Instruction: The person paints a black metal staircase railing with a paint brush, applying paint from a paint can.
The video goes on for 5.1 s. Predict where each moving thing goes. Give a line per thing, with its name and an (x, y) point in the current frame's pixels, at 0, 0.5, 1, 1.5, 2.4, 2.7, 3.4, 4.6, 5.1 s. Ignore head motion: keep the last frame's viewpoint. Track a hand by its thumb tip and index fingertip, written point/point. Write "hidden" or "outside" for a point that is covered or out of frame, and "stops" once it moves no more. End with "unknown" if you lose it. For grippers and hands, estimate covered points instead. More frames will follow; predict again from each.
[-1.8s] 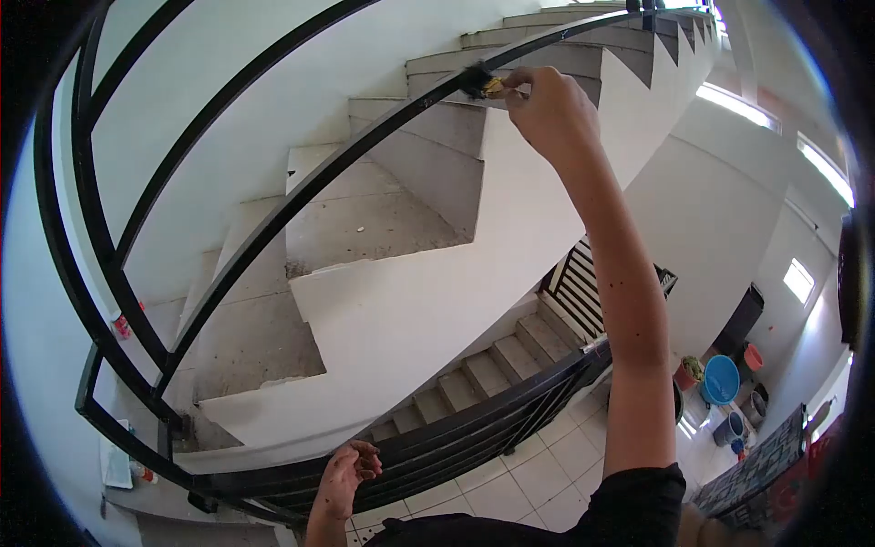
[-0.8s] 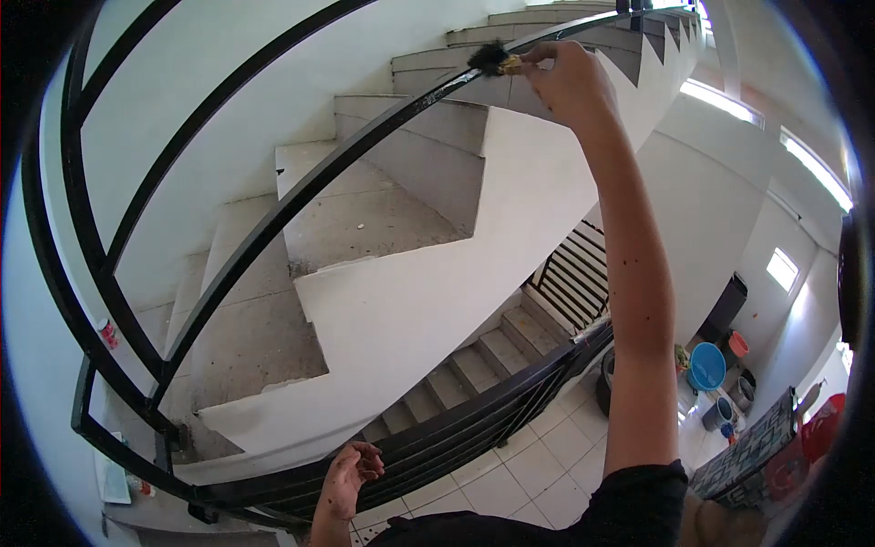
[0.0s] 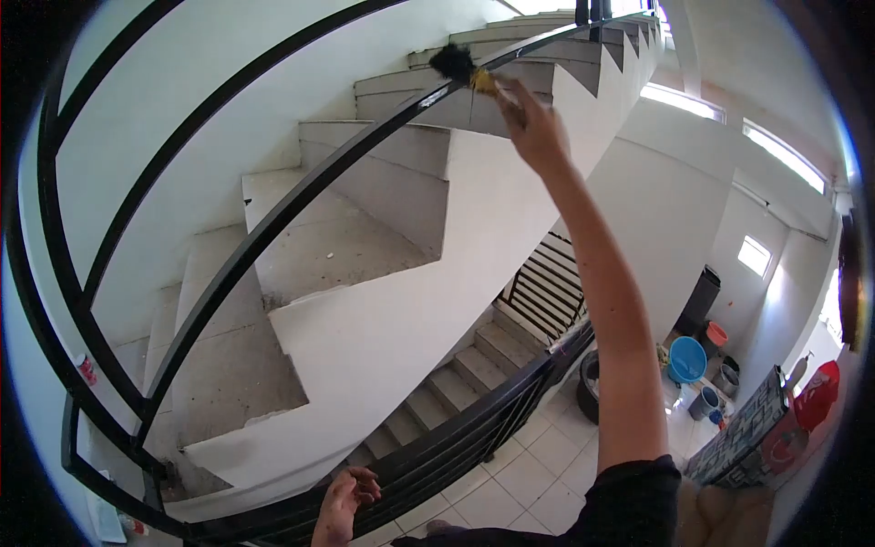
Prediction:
yellow-handled paint brush: (477, 78) (483, 103) (497, 98) (506, 97) (524, 81) (527, 68) outside (367, 30) (300, 65)
left hand: (348, 473)/(369, 477) (416, 413)/(431, 412) (475, 345)/(471, 338) (498, 333)/(492, 328) (488, 351)/(485, 348) (489, 341)/(488, 340) (433, 361)/(431, 348) (358, 438)/(365, 424) (320, 476)/(334, 464)
right hand: (503, 104)/(502, 88) (509, 122)/(504, 111) (516, 114)/(509, 106) (519, 118)/(513, 106) (536, 100)/(535, 90) (546, 86)/(539, 79) (504, 16)/(499, 10) (374, 57)/(370, 50) (301, 109)/(305, 87)

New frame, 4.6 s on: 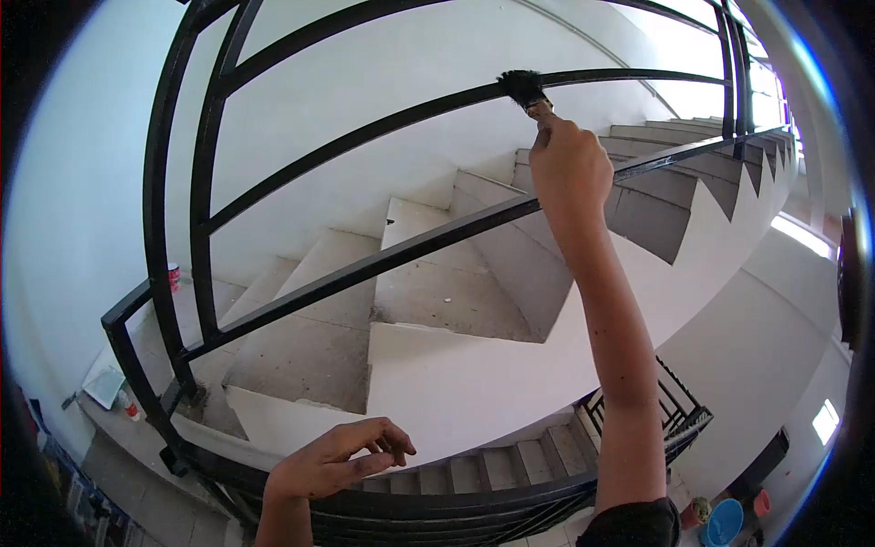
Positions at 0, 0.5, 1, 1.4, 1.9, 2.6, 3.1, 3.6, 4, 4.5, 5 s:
yellow-handled paint brush: (536, 105) (473, 119) (460, 127) (442, 130) (342, 178) (333, 185) (242, 228) (234, 240) (293, 367) (343, 460) outside
left hand: (395, 455)/(407, 450) (340, 468)/(358, 468) (325, 463)/(346, 465) (353, 472)/(370, 474) (361, 479)/(370, 479) (385, 497)/(389, 491) (258, 495)/(279, 493) (206, 472)/(226, 475) (194, 469)/(214, 474) (212, 504)/(229, 508) outside
right hand: (538, 134)/(536, 125) (466, 160)/(473, 141) (460, 172)/(468, 129) (442, 168)/(450, 143) (362, 240)/(344, 188) (346, 252)/(338, 193) (264, 275)/(252, 223) (240, 291)/(230, 243) (295, 397)/(295, 375) (346, 490)/(350, 470) outside

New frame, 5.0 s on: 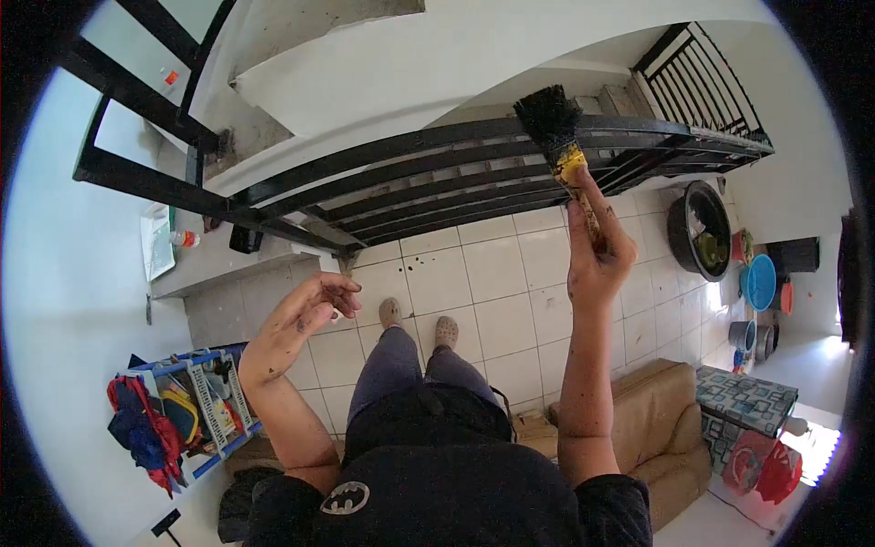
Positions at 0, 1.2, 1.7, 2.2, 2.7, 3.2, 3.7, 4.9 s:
left hand: (333, 306)/(353, 290) (128, 211)/(160, 193) (143, 201)/(180, 184) (180, 184)/(225, 170) (200, 183)/(240, 171) (319, 128)/(363, 135) (611, 128)/(610, 141) (723, 50)/(725, 55)

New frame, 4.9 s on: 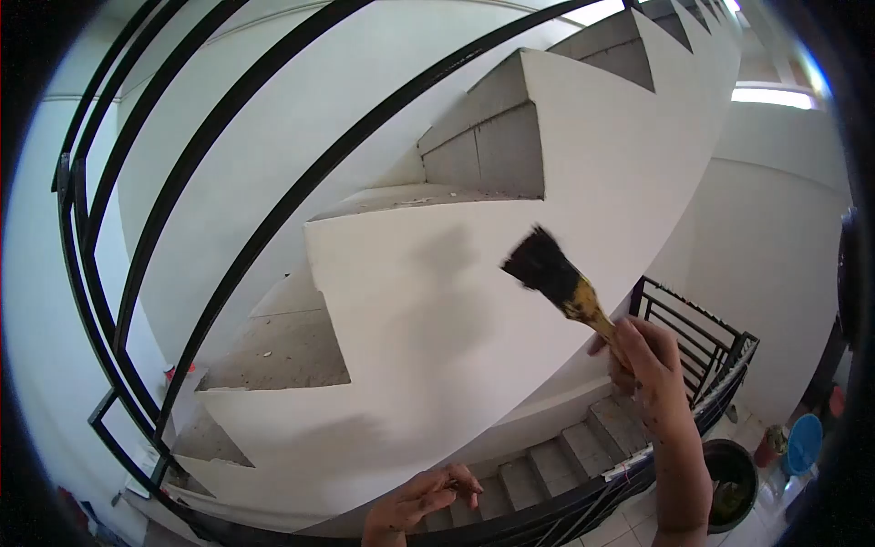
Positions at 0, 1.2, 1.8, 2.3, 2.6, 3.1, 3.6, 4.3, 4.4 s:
yellow-handled paint brush: (578, 298) (492, 83) (471, 106) (481, 100) (449, 118) (413, 140) (399, 170) (411, 157) (399, 169)
left hand: (448, 492)/(473, 485) (462, 520)/(467, 502) (483, 518)/(484, 503) (450, 472)/(452, 457) (461, 477)/(464, 464) (449, 495)/(451, 482) (458, 501)/(459, 491) (482, 521)/(482, 507) (483, 520)/(482, 508)
right hand: (627, 313)/(602, 348) (502, 96)/(480, 100) (492, 112)/(473, 122) (494, 113)/(479, 124) (456, 127)/(445, 142) (425, 149)/(406, 165) (421, 158)/(416, 171) (426, 165)/(412, 168) (416, 172)/(412, 174)

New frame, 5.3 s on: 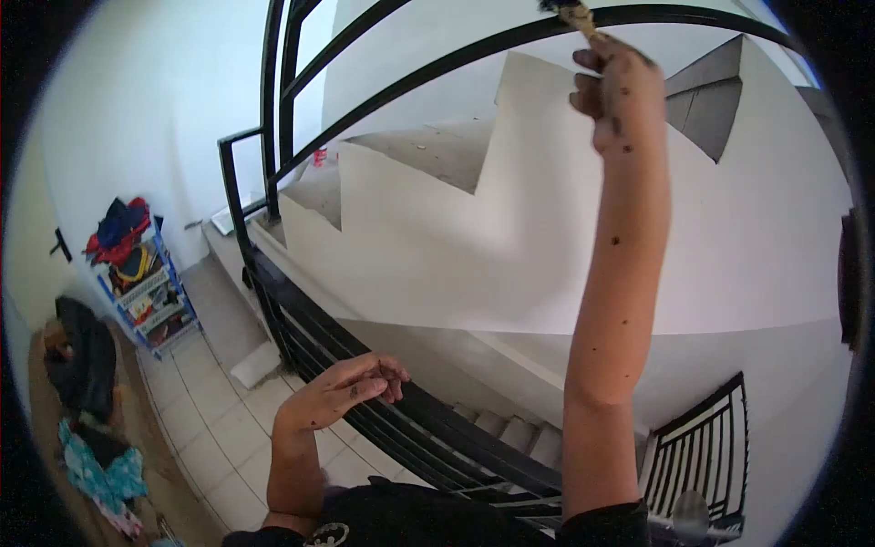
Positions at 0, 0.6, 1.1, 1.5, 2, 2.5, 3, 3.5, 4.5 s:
yellow-handled paint brush: (578, 18) (557, 15) (542, 29) (545, 31) (458, 53) (497, 63) (494, 66) (487, 69) (447, 79)
left hand: (386, 384)/(403, 379) (240, 310)/(259, 317) (258, 301)/(276, 308) (279, 301)/(297, 310) (286, 308)/(304, 313) (276, 313)/(292, 323) (287, 310)/(301, 319) (273, 307)/(284, 314) (275, 304)/(288, 313)
right hand: (599, 41)/(590, 33) (570, 28)/(583, 36) (562, 32)/(564, 43) (569, 41)/(569, 49) (449, 98)/(466, 89) (469, 81)/(490, 73) (457, 98)/(488, 86) (448, 100)/(481, 89) (416, 114)/(449, 95)

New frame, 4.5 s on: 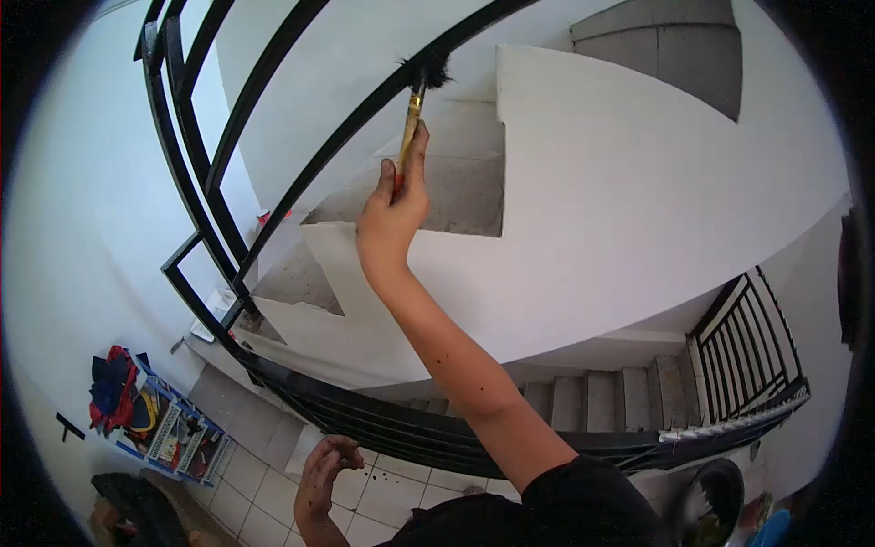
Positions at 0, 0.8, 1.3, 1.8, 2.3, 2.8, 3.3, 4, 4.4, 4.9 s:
yellow-handled paint brush: (414, 104) (403, 115) (379, 128) (422, 134) (400, 131) (362, 161) (387, 157) (360, 170) (371, 155) (362, 158)
left hand: (337, 450)/(350, 444) (325, 459)/(343, 451) (324, 460)/(341, 453) (315, 478)/(332, 469) (329, 469)/(343, 459) (347, 459)/(360, 453) (357, 465)/(370, 456) (375, 460)/(388, 453) (363, 453)/(380, 449) (341, 448)/(360, 447)
right hand: (392, 164)/(427, 124) (376, 158)/(415, 129) (353, 163)/(357, 149) (403, 167)/(417, 141) (390, 170)/(398, 148) (368, 189)/(366, 170) (400, 174)/(403, 180) (386, 162)/(394, 165) (402, 151)/(420, 156) (392, 143)/(395, 152)

